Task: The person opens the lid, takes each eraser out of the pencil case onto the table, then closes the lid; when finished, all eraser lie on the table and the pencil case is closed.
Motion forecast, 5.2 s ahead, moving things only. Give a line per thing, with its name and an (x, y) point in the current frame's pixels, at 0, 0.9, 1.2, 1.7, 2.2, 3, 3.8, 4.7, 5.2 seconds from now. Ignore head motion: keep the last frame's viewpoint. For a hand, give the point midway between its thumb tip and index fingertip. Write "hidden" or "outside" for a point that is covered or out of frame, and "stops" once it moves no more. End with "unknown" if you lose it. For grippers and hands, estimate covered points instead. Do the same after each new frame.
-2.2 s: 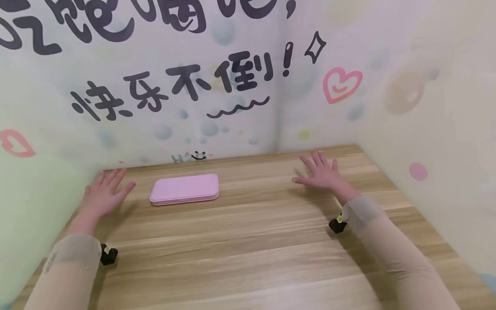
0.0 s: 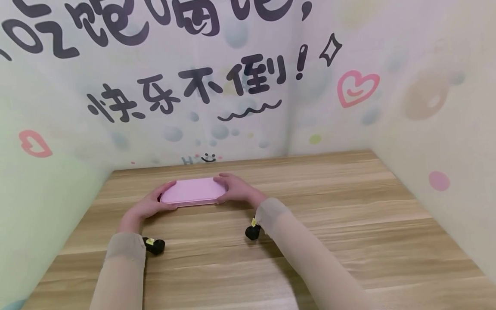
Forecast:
right hand: (214, 189) (211, 191) (211, 192) (207, 193) (199, 193) (199, 193) stops

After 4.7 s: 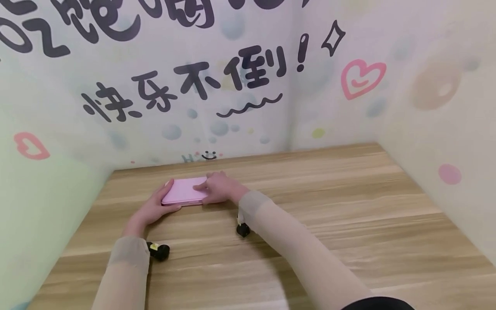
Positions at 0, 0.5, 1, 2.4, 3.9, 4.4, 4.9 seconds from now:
right hand: (196, 195) (195, 193) (204, 191) (221, 175) (230, 163) stops

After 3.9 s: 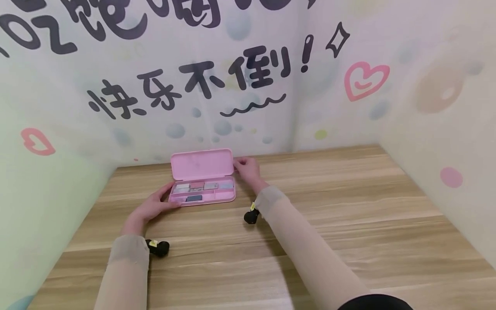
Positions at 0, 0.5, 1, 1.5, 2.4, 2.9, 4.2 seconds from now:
right hand: (232, 162) (233, 165) (234, 165) (234, 170) (225, 183) stops

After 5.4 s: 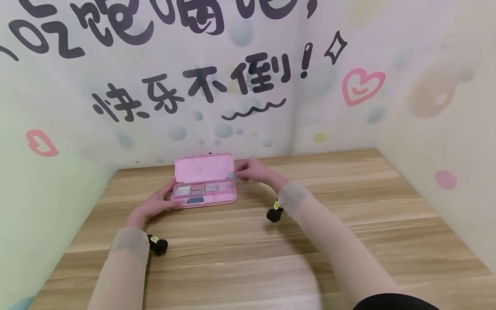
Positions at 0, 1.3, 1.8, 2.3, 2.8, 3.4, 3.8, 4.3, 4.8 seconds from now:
light blue eraser: (230, 176) (254, 173) (259, 174) (260, 176) stops
right hand: (233, 175) (252, 170) (258, 172) (259, 174) stops

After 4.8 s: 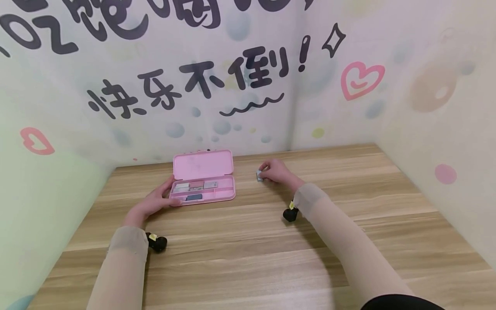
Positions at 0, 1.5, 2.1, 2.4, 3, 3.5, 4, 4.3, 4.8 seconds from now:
right hand: (258, 174) (216, 182) (213, 182) (211, 183) (212, 184) (212, 184) (213, 184) (214, 182) (217, 177)

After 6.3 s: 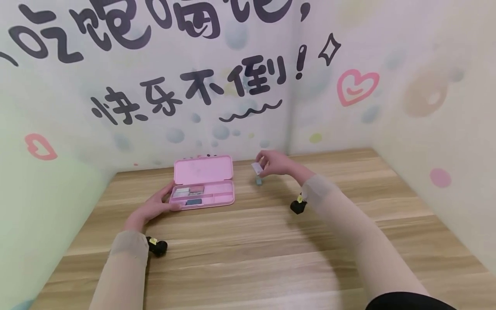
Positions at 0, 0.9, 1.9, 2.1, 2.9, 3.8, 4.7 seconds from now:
grayish white eraser: (257, 169) (270, 171) (271, 175) stops
right hand: (256, 169) (268, 173) (271, 177) (270, 179) (269, 180) (268, 180) (212, 191)

